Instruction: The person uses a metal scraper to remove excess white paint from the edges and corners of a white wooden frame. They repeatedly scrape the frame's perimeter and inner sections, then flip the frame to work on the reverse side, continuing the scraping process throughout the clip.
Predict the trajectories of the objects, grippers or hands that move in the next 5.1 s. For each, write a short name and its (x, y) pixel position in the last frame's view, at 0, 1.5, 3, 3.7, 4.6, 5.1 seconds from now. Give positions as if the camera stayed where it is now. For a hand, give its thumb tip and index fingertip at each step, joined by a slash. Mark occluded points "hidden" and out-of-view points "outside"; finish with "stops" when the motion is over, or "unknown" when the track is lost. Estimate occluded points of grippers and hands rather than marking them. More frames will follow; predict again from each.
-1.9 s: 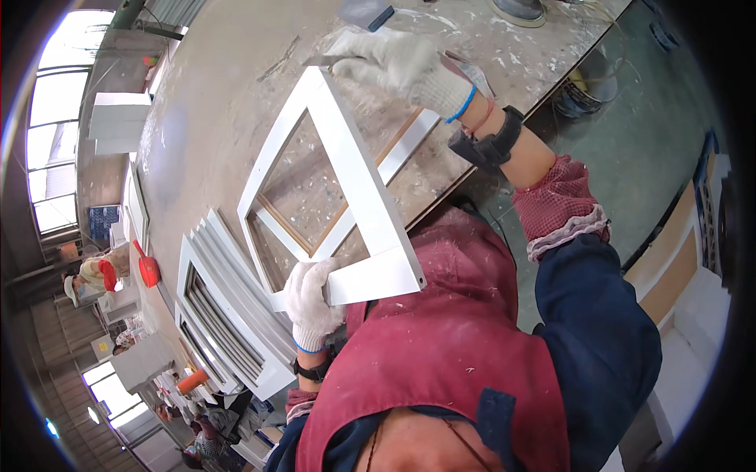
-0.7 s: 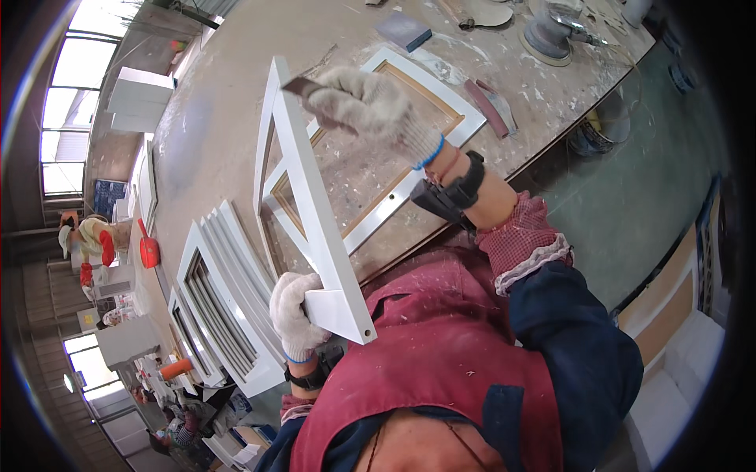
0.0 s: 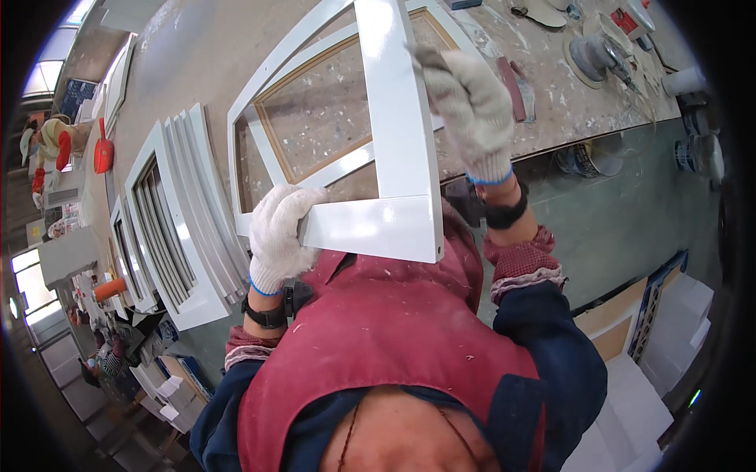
white arched wooden frame: (325, 130) (346, 136) (187, 194) (161, 234) stops
white arched wooden frame: (348, 100) (348, 100) (348, 100) (348, 100) (372, 144) (356, 130)
metal scraper blade: (418, 55) (509, 172) (419, 73) (432, 124) (523, 185) (505, 178)
left hand: (321, 223)/(321, 193) (381, 204)/(382, 183) (183, 321)/(180, 297) (171, 297)/(178, 301) (363, 227)/(379, 188) (362, 226)/(358, 198)
right hand: (422, 83)/(412, 62) (494, 179)/(495, 175) (420, 100)/(411, 95) (427, 138)/(428, 119) (514, 198)/(512, 183) (505, 246)/(497, 218)

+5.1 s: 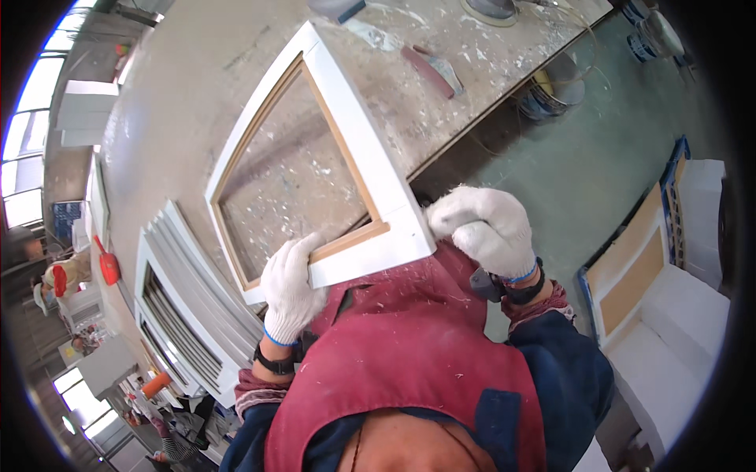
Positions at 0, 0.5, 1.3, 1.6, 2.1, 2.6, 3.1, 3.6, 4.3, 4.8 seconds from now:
white arched wooden frame: (301, 177) (291, 185) (289, 166) (274, 113) (315, 124) (306, 118) (305, 133) (313, 137) (320, 144) (325, 160)
metal scraper blade: (443, 164) (375, 179) (402, 94) (426, 110) (462, 149) (396, 168) (400, 154) (404, 139) (442, 140) (475, 52)
left hand: (332, 262)/(318, 240) (317, 285)/(314, 263) (213, 251)/(179, 214) (310, 198)/(272, 159) (360, 199)/(348, 184) (339, 207)/(326, 187) (333, 228)/(319, 208) (336, 225)/(324, 204) (340, 240)/(330, 222) (344, 258)/(337, 246)
right hand: (452, 236)/(434, 212) (395, 191)/(392, 177) (395, 124)/(375, 87) (411, 131)/(411, 123) (458, 171)/(440, 166) (402, 185)/(398, 164) (429, 5)/(432, 2) (409, 166)/(401, 143) (445, 161)/(435, 156) (467, 64)/(461, 71)

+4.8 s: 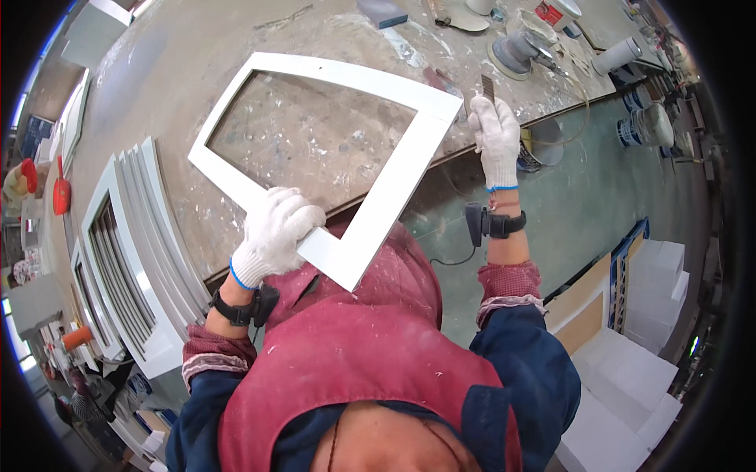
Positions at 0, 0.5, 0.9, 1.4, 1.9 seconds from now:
white arched wooden frame: (319, 144) (321, 152) (340, 163) (338, 152) (285, 112)
metal scraper blade: (488, 90) (456, 166) (480, 171) (505, 118) (425, 48)
left hand: (319, 237)/(318, 222) (354, 245)/(363, 221) (254, 177)/(229, 157) (235, 217)/(244, 193) (197, 269)/(213, 185)
right hand: (479, 97)/(470, 102) (435, 179)/(443, 152) (469, 183)/(472, 162) (500, 135)/(496, 119) (431, 53)/(426, 45)

